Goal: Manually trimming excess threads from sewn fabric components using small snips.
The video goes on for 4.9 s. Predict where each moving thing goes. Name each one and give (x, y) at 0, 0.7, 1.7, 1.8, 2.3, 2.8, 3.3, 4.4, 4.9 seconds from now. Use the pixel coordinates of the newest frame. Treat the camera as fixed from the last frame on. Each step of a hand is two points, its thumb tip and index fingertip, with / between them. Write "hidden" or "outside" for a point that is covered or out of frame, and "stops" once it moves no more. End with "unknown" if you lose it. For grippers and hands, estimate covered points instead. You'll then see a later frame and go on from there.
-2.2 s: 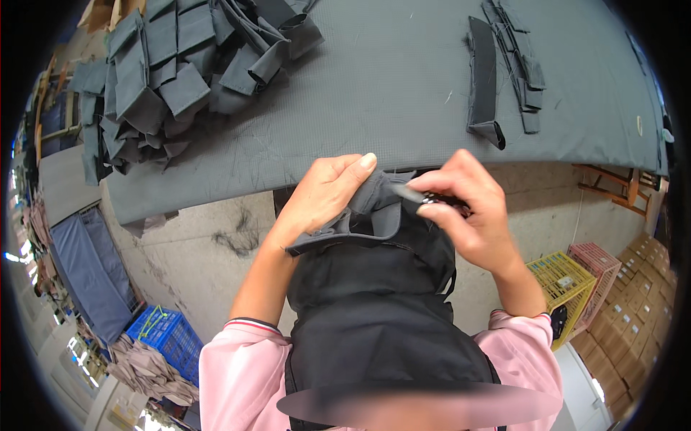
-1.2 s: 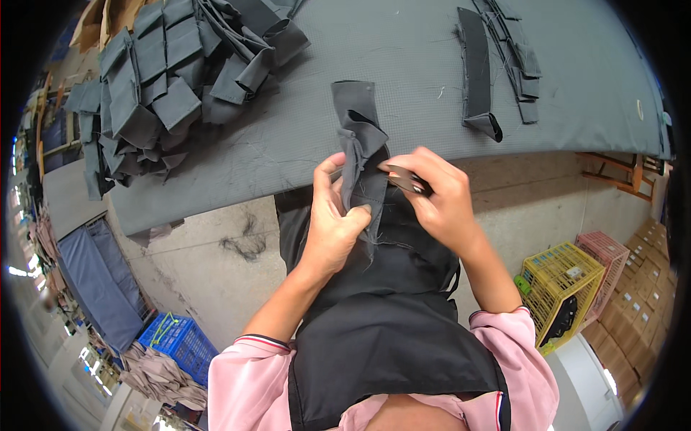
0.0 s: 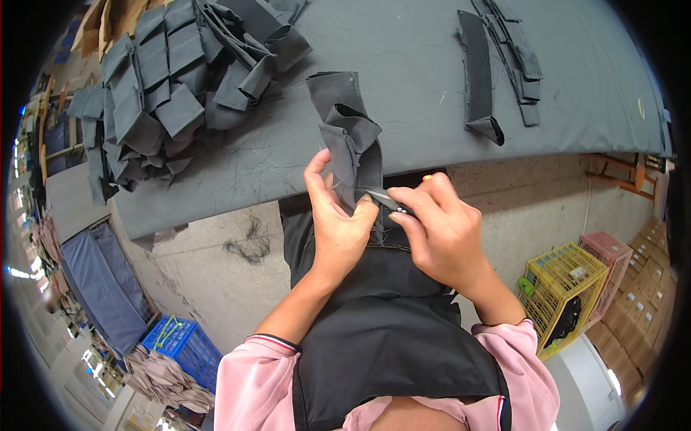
dark gray sewn fabric strip: (353, 151) (331, 145) (334, 142) (339, 144) (349, 146) (351, 152) (345, 155) (345, 158) (344, 178)
black thread snips with orange cord: (395, 206) (399, 209) (413, 194) (407, 192) (397, 199) (412, 193) (405, 201) (395, 201) (400, 209)
left hand: (367, 197)/(328, 149) (314, 146)/(341, 126) (326, 156)/(352, 132) (334, 162)/(359, 137) (336, 163)/(361, 140) (333, 163)/(355, 145) (323, 169)/(339, 155) (324, 174)/(331, 159) (332, 176)/(364, 163)
right hand: (401, 209)/(402, 189) (387, 214)/(395, 191) (403, 201)/(409, 179) (396, 196)/(402, 174) (394, 201)/(402, 183) (403, 196)/(411, 177) (394, 209)/(400, 188) (397, 210)/(399, 189) (392, 215)/(394, 196)

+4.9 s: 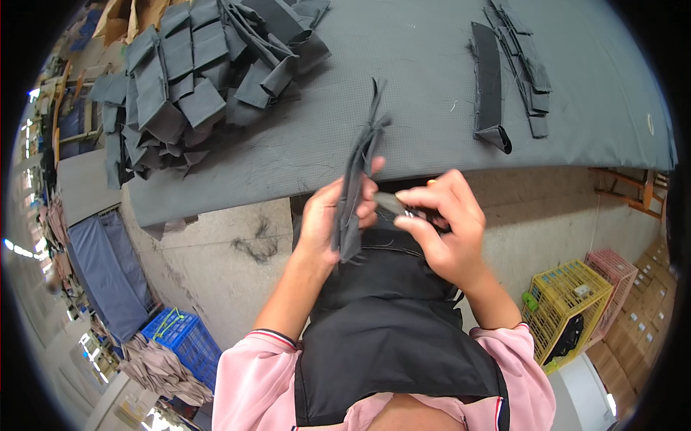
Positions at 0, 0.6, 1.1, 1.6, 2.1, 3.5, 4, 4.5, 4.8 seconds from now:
dark gray sewn fabric strip: (356, 178) (380, 180) (383, 180) (369, 180) (377, 186) (395, 222) (375, 234) (372, 253) (361, 247)
black thread snips with orange cord: (408, 210) (380, 219) (376, 217) (398, 213) (425, 183) (446, 166) (444, 186) (442, 167) (447, 205)
left hand: (346, 176)/(377, 165) (365, 189)/(403, 182) (372, 190)/(406, 179) (371, 177)/(389, 172) (378, 185)/(387, 180) (397, 228)/(410, 181) (380, 179)/(402, 165) (394, 205)/(422, 200) (382, 194)/(406, 183)
right hand: (400, 215)/(403, 196) (387, 226)/(384, 204) (383, 225)/(379, 206) (382, 228)/(383, 203) (423, 190)/(427, 168) (419, 174)/(417, 165) (438, 193)/(446, 165) (442, 184)/(435, 168) (447, 210)/(447, 189)

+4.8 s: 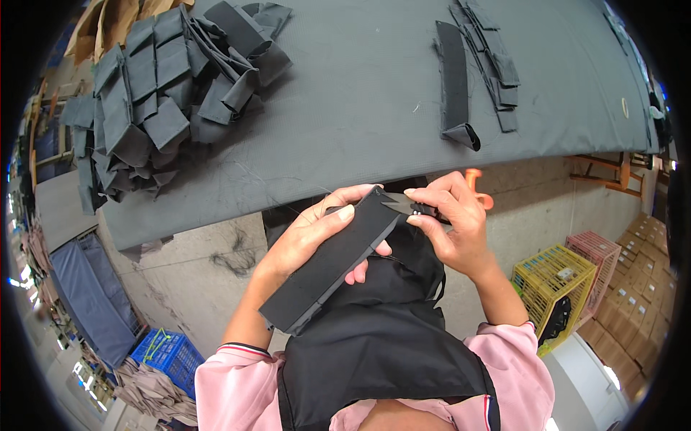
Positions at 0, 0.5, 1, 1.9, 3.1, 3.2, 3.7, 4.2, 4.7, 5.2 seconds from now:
dark gray sewn fabric strip: (333, 259) (329, 267) (344, 223) (353, 209) (347, 211) (347, 212) (347, 206) (343, 212) (337, 205) (338, 206)
black thread snips with orange cord: (416, 208) (421, 200) (411, 197) (390, 149) (374, 197) (373, 198) (377, 199) (382, 228) (396, 222) (376, 218)
left hand: (348, 204)/(373, 189) (354, 216)/(382, 207) (368, 218)/(368, 180) (355, 229)/(367, 185) (360, 207)/(362, 192) (360, 207)/(362, 193) (356, 205)/(354, 189) (355, 217)/(349, 196) (340, 203)/(346, 189) (336, 203)/(348, 195)
right hand: (416, 213)/(415, 192) (420, 207)/(417, 188) (412, 205)/(411, 185) (374, 155)/(384, 164) (379, 204)/(380, 186) (376, 204)/(377, 187) (367, 207)/(372, 182) (372, 227)/(355, 211) (393, 230)/(398, 210) (378, 224)/(380, 210)

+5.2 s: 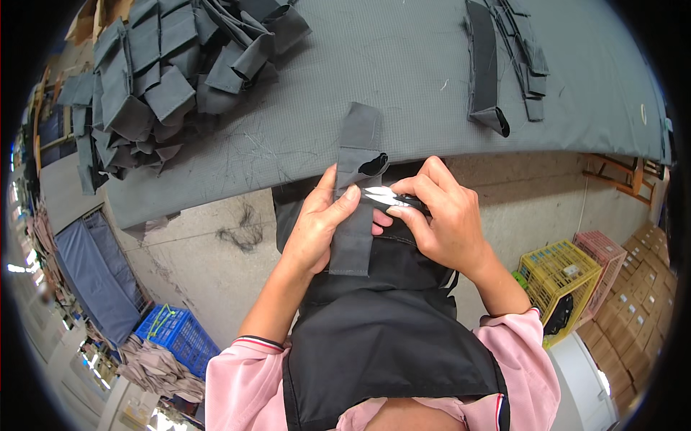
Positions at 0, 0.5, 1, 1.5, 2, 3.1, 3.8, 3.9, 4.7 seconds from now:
dark gray sewn fabric strip: (356, 185) (359, 187) (357, 184) (362, 208) (359, 214) (368, 218) (371, 204) (371, 191) (371, 195)
black thread snips with orange cord: (397, 200) (412, 203) (406, 202) (401, 193) (405, 208) (407, 216) (431, 223) (434, 184) (432, 189)
left hand: (355, 182)/(368, 173) (358, 179)/(368, 169) (359, 181)/(368, 171) (376, 207)/(382, 199) (369, 216)/(375, 212) (381, 222)/(386, 215) (376, 215)/(383, 200) (370, 210)/(376, 183) (374, 218)/(382, 184)
right hand: (399, 207)/(403, 192) (409, 208)/(417, 194) (404, 209)/(409, 196) (400, 199)/(401, 186) (406, 218)/(407, 200) (407, 225)/(413, 207) (420, 228)/(431, 208) (426, 199)/(436, 178) (419, 193)/(434, 177)

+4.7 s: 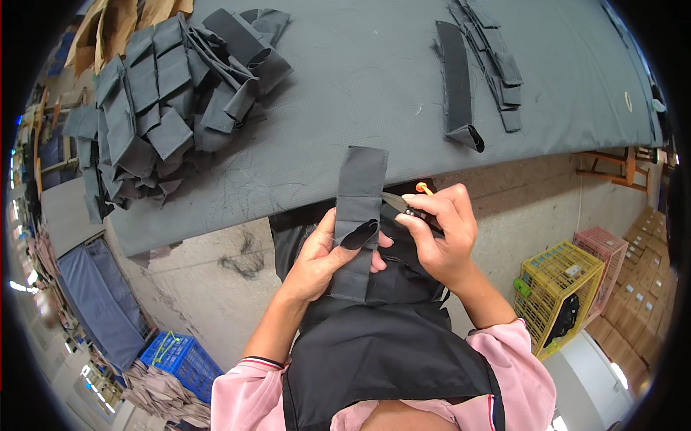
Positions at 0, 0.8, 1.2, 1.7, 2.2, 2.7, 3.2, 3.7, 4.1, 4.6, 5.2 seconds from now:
dark gray sewn fabric strip: (357, 219) (365, 227) (353, 212) (306, 169) (305, 168) (308, 169) (314, 167) (312, 164) (308, 169) (318, 161) (327, 161)
black thread snips with orange cord: (411, 210) (379, 208) (386, 182) (383, 243) (374, 242) (376, 248) (358, 249) (386, 252) (398, 240) (402, 229) (358, 277)
left hand: (360, 240)/(367, 208) (367, 242)/(364, 198) (361, 223)/(360, 192) (297, 152)/(302, 140) (290, 150)/(301, 144) (293, 148)/(299, 146) (301, 147)/(304, 140) (294, 145)/(310, 139) (282, 150)/(307, 142) (293, 149)/(319, 138) (317, 135)/(317, 122)
right hand: (401, 214)/(412, 199) (384, 215)/(382, 194) (385, 189)/(386, 172) (383, 250)/(385, 231) (377, 249)/(378, 230) (377, 257)/(378, 242) (364, 254)/(362, 239) (381, 254)/(384, 240) (384, 250)/(392, 228) (396, 238)/(400, 220) (368, 263)/(351, 252)

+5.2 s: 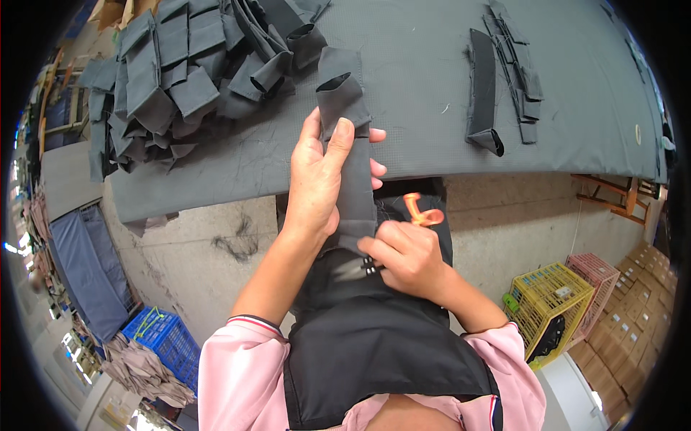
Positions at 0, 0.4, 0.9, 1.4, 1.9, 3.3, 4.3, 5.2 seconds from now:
dark gray sewn fabric strip: (352, 145) (349, 153) (351, 157) (353, 159) (355, 160) (356, 151) (366, 163) (372, 189)
black thread snips with orange cord: (367, 266) (404, 217) (400, 215) (397, 230) (389, 225) (395, 226) (391, 239) (438, 157)
left hand: (350, 116)/(347, 106) (345, 122)/(342, 110) (352, 131)/(346, 116) unknown
right hand: (377, 254)/(363, 240) (396, 222)/(407, 198) (397, 224)/(404, 203) (400, 241)/(402, 220) (391, 234)/(395, 215) (389, 232)/(399, 218) (390, 247)/(398, 229) (412, 154)/(411, 153)

